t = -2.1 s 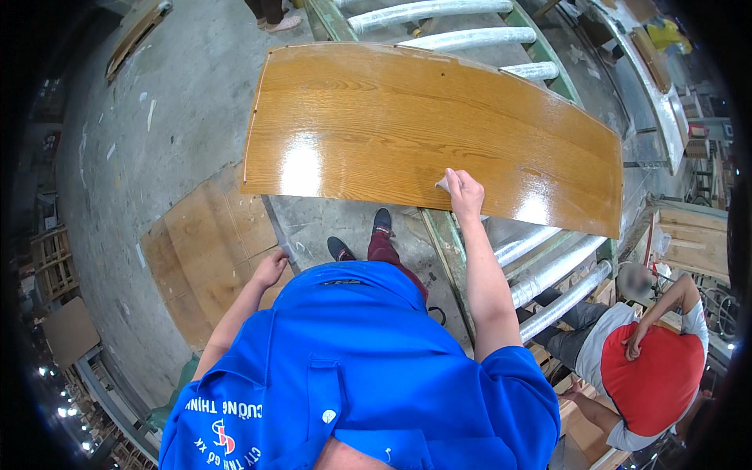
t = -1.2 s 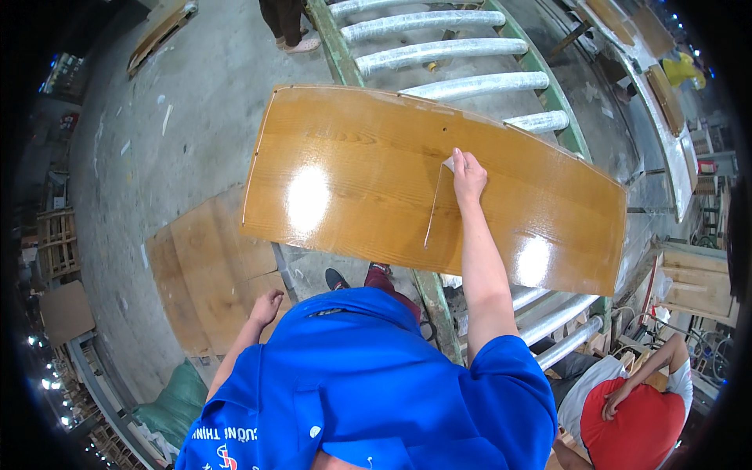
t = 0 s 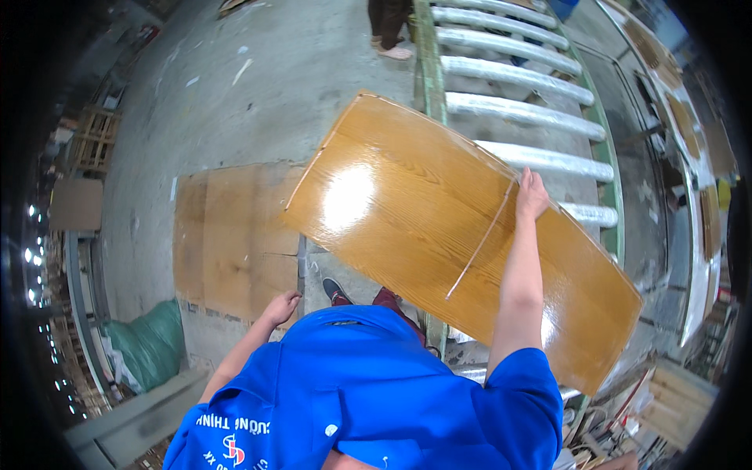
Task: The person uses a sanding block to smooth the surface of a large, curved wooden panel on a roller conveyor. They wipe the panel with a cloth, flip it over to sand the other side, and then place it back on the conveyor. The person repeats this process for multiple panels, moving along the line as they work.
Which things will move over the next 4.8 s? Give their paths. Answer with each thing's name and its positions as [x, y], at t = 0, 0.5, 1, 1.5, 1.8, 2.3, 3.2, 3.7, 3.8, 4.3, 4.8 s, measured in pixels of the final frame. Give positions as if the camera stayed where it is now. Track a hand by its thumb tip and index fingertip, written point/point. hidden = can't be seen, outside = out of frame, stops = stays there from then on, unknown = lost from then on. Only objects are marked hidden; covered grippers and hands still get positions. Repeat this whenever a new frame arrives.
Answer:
small plastic glue bag: [521, 179] [532, 251] [482, 331] [460, 403] [448, 399] [453, 361] [491, 319] [500, 275] [507, 266] [357, 205] [227, 253]
left hand: [299, 298]/[301, 296] [302, 290]/[304, 287] [281, 303]/[284, 301] [256, 313]/[257, 309] [265, 316]/[269, 312] [248, 330]/[250, 329] [266, 308]/[267, 305] [270, 315]/[273, 313] [272, 320]/[275, 318] [275, 322]/[279, 320] [246, 344]/[247, 340]
right hand: [525, 166]/[527, 175] [540, 253]/[533, 238] [496, 333]/[490, 313] [471, 408]/[470, 383] [462, 410]/[456, 370] [470, 365]/[449, 327] [512, 319]/[479, 281] [511, 268]/[478, 241] [515, 257]/[483, 233] [352, 180]/[320, 188] [224, 236]/[216, 254]

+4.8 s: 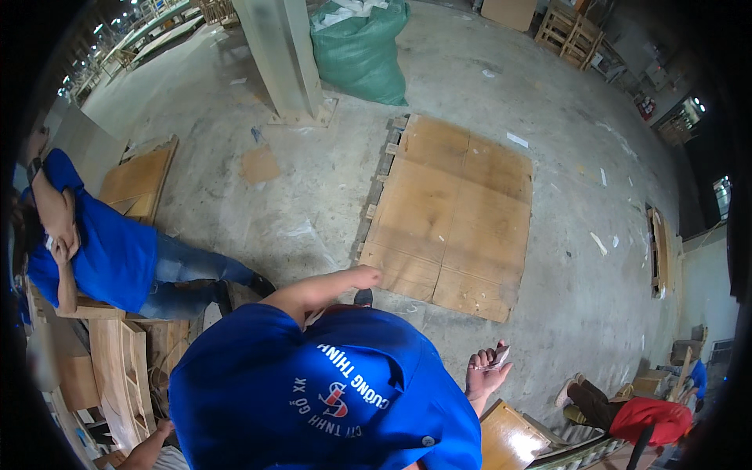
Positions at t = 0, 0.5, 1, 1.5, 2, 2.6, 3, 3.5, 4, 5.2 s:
small plastic glue bag: [499, 357] [480, 278] [397, 200] [365, 178] [352, 149] [455, 158] [445, 113] [448, 75] [484, 41] [550, 74]
left hand: [381, 284]/[382, 280] [319, 271]/[318, 275] [260, 299]/[263, 300] [260, 266]/[262, 269] [238, 269]/[239, 270] [318, 153]/[320, 157] [317, 132]/[313, 134] [363, 48]/[365, 53] [427, 12]/[428, 16] [540, 37]/[540, 39]
right hand: [515, 361]/[503, 342] [495, 274]/[472, 263] [413, 187]/[381, 186] [379, 165]/[353, 162] [370, 138]/[343, 139] [460, 155]/[451, 149] [454, 118]/[442, 108] [453, 77]/[448, 71] [485, 41]/[484, 38] [551, 75]/[553, 75]

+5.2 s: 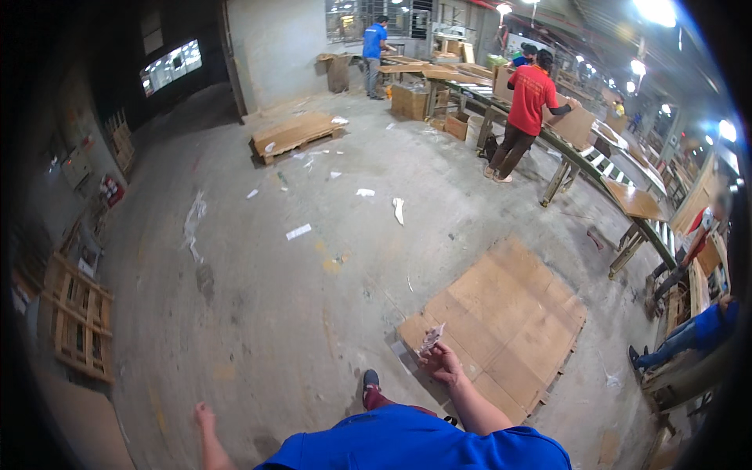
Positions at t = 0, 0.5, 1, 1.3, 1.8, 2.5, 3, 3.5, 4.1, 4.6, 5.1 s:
small plastic glue bag: [431, 340] [376, 210] [384, 183] [394, 153] [403, 116] [442, 113] [447, 95] [458, 96] [453, 84] stops
wooden panel with cross battens: [402, 68] [402, 68] [402, 68] [402, 68] [402, 68] [402, 68] [402, 68] [402, 68] [402, 68] [417, 57] [417, 61]
left hand: [204, 400]/[203, 398] [281, 324]/[279, 325] [277, 194]/[277, 196] [311, 181]/[310, 182] [328, 166]/[326, 171] [381, 116]/[382, 120] [386, 119]/[385, 122] [416, 94]/[417, 96] [410, 95]/[409, 97] [394, 75]/[392, 75] [390, 77]/[388, 78]
right hand: [437, 336]/[429, 334] [379, 210]/[373, 205] [388, 182]/[386, 178] [396, 153]/[395, 150] [407, 115]/[404, 113] [443, 114]/[442, 113] [447, 96]/[448, 96] [459, 96]/[459, 96] [454, 84]/[454, 84] stops

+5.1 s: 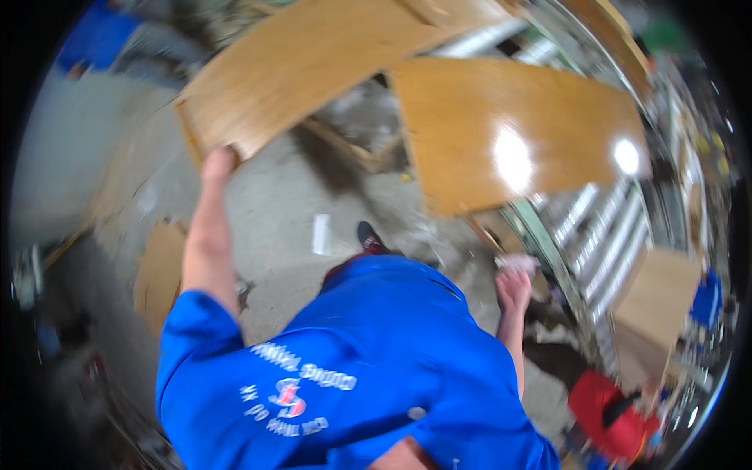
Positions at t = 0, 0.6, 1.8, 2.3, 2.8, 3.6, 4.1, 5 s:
small plastic glue bag: [516, 262] [513, 243] hidden hidden hidden hidden hidden hidden
wooden panel with cross battens: [329, 47] [386, 13] [386, 13] [386, 13] [386, 13] [336, 38] [334, 46] [412, 235]
glossy flat wooden panel with drilled holes: [517, 127] [517, 127] [530, 134] [523, 129] [507, 123] [497, 124] [490, 114] [497, 110]
left hand: [229, 151]/[226, 157] [326, 293]/[320, 296] [406, 144]/[405, 154] [420, 140]/[420, 142] [390, 178]/[391, 177] [200, 152]/[193, 169] [252, 180]/[263, 188] [365, 233]/[362, 237]
right hand: [521, 267]/[513, 266] [513, 246]/[512, 243] [490, 228]/[483, 226] [504, 224]/[496, 222] [501, 226]/[491, 225] [466, 215]/[447, 207] [482, 219]/[466, 207] [519, 226]/[505, 214]

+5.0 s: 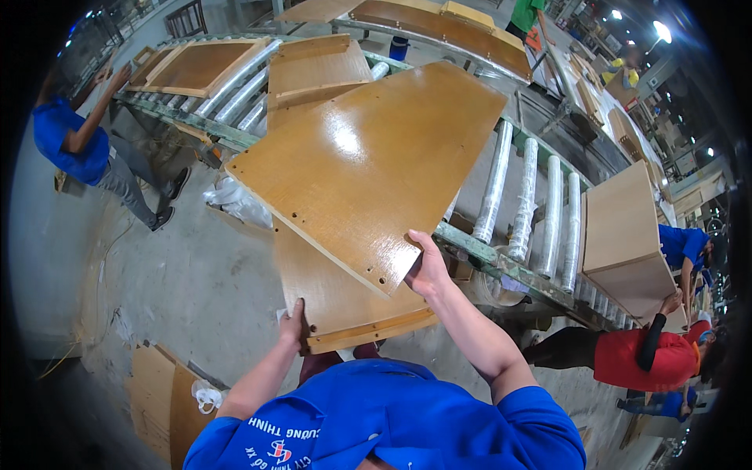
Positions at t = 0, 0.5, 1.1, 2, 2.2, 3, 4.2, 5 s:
wooden panel with cross battens: [329, 282] [453, 249] [451, 259] [444, 216] [452, 216] [456, 207] [360, 68] [360, 68]
glossy flat wooden panel with drilled holes: [376, 153] [393, 160] [397, 157] [384, 139] [393, 135] [400, 146] [402, 153] [393, 147]
left hand: [299, 299]/[302, 307] [374, 300]/[376, 305] [285, 223]/[301, 230] [233, 182]/[237, 201] [240, 184]/[247, 205] [235, 188]/[228, 196] [230, 193]/[222, 211] [223, 121]/[222, 134]
right hand: [411, 232]/[399, 229] [396, 250]/[386, 247] [442, 302]/[463, 302] [463, 279]/[491, 272] [467, 278]/[494, 273] [520, 245]/[529, 241] [520, 158]/[510, 156] [539, 225]/[529, 218]

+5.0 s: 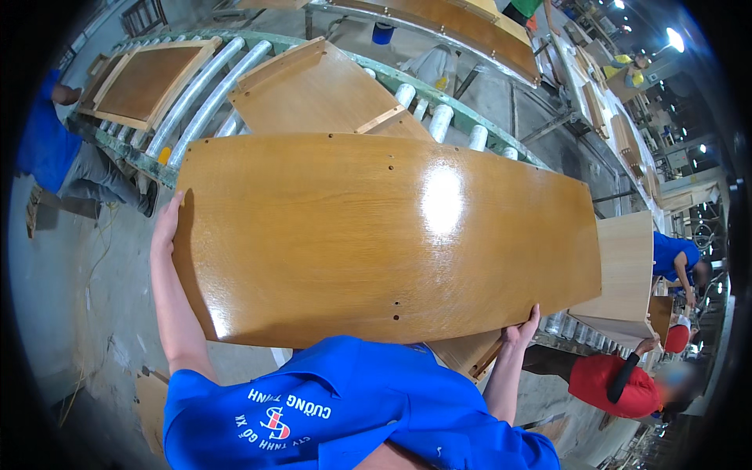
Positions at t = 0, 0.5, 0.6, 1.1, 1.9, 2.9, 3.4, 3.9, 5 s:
wooden panel with cross battens: [323, 100] [323, 100] [323, 100] [323, 100] [279, 65] hidden hidden hidden [502, 294]
glossy flat wooden panel with drilled holes: [394, 235] [366, 213] [366, 205] [383, 196] [383, 207] [396, 216] [407, 208] [413, 196] [453, 210]
left hand: [180, 193]/[184, 200] [230, 110]/[232, 122] [243, 102]/[243, 114] [286, 80]/[278, 91] [302, 197]/[301, 185] unknown
right hand: [538, 303]/[529, 291] [510, 348]/[505, 335] [505, 353]/[499, 341] [477, 357]/[472, 346] [460, 338]/[439, 340] [500, 359]/[477, 346] [515, 309]/[496, 302] [485, 286]/[465, 284] [486, 264]/[476, 261]

